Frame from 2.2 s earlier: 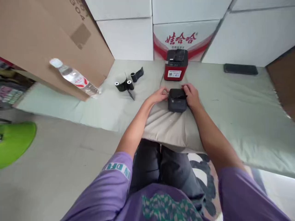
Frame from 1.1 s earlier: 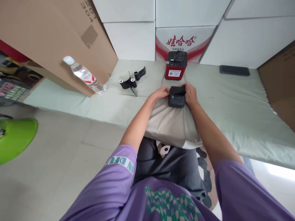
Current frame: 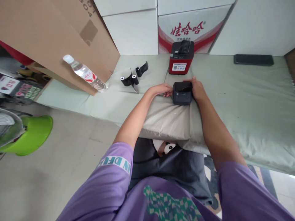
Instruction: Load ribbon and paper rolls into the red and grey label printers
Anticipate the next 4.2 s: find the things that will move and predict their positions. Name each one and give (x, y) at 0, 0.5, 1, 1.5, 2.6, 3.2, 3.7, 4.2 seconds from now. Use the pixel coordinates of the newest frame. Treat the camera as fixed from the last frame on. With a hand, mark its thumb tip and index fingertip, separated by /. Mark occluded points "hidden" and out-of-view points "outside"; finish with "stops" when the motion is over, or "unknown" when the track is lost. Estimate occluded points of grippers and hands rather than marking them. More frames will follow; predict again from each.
left hand: (170, 92)/(171, 96) (172, 94)/(171, 95) (174, 91)/(172, 95) (177, 80)/(170, 89) (176, 79)/(179, 81) (181, 84)/(180, 82) stops
right hand: (194, 74)/(182, 83) (193, 76)/(184, 79) (195, 76)/(186, 77) (196, 76)/(187, 76) (192, 77)/(185, 80) (184, 84)/(183, 82) (184, 84)/(183, 82) (185, 85)/(185, 83)

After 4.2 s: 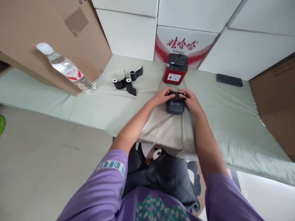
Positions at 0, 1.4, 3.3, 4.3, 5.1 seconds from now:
small grey label printer: (176, 103) (200, 80) (202, 83) stops
red label printer: (176, 69) (176, 69) (176, 95) stops
left hand: (175, 96)/(173, 92) (171, 92)/(172, 92) (166, 94)/(167, 85) (166, 93)/(170, 81) (167, 91)/(171, 80)
right hand: (179, 95)/(178, 94) (191, 86)/(213, 78) (176, 109)/(186, 94) (191, 91)/(189, 84) (193, 90)/(189, 83)

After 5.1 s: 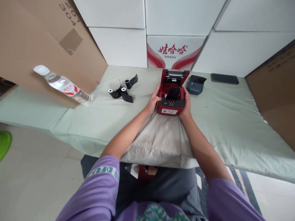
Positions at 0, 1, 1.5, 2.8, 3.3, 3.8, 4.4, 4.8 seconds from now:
white paper roll with dark tail: (173, 93) (173, 93) (174, 93) (166, 62) (138, 88) (140, 87) stops
left hand: (161, 96)/(164, 85) (160, 98)/(163, 85) (159, 95)/(162, 86) (160, 95)/(163, 85) (162, 92)/(166, 86) (161, 93)/(163, 85) (119, 89)/(118, 80) (114, 93)/(110, 87)
right hand: (187, 93)/(182, 87) (186, 93)/(182, 89) (177, 94)/(175, 97) (163, 69)/(162, 58) (138, 86)/(139, 84) (145, 105)/(145, 105) (146, 118)/(149, 120) (145, 116)/(148, 118)

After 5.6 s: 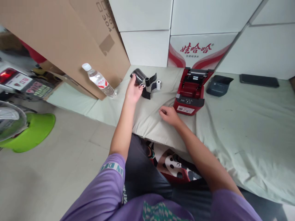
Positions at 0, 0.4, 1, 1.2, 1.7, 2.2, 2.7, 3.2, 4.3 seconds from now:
black ribbon roll with white core: (138, 78) (149, 75) (176, 86) (186, 87) (194, 86) (195, 88) (191, 91) stops
left hand: (133, 72)/(137, 77) (153, 76)/(148, 73) (178, 92)/(173, 87) (183, 91)/(180, 88) (186, 95)/(186, 89) (192, 92)/(185, 94) (130, 89)/(128, 90) (139, 91)/(140, 91) (186, 98)/(188, 98)

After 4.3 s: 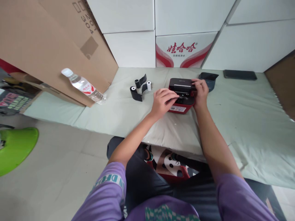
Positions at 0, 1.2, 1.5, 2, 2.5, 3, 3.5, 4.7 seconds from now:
left hand: (177, 97)/(179, 97) (174, 97)/(174, 88) (173, 97)/(174, 88) (163, 95)/(164, 90) (163, 100)/(170, 97) (166, 102)/(169, 98) (165, 103)/(169, 98) (162, 105)/(170, 96)

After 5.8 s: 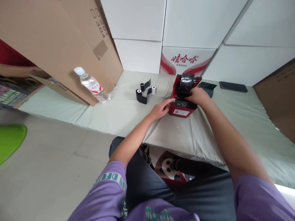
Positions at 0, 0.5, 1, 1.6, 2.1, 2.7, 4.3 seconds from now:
black ribbon roll with white core: (184, 91) (185, 89) (163, 94) (124, 84) (123, 87) (125, 88) hidden
left hand: (167, 109)/(174, 99) (167, 109)/(174, 100) (165, 100)/(164, 95) (124, 85)/(122, 87) (126, 87)/(123, 87) (128, 90)/(124, 88) (139, 94)/(139, 89)
right hand: (185, 99)/(187, 97) (182, 100)/(184, 94) (162, 99)/(164, 93) (149, 110)/(151, 105) stops

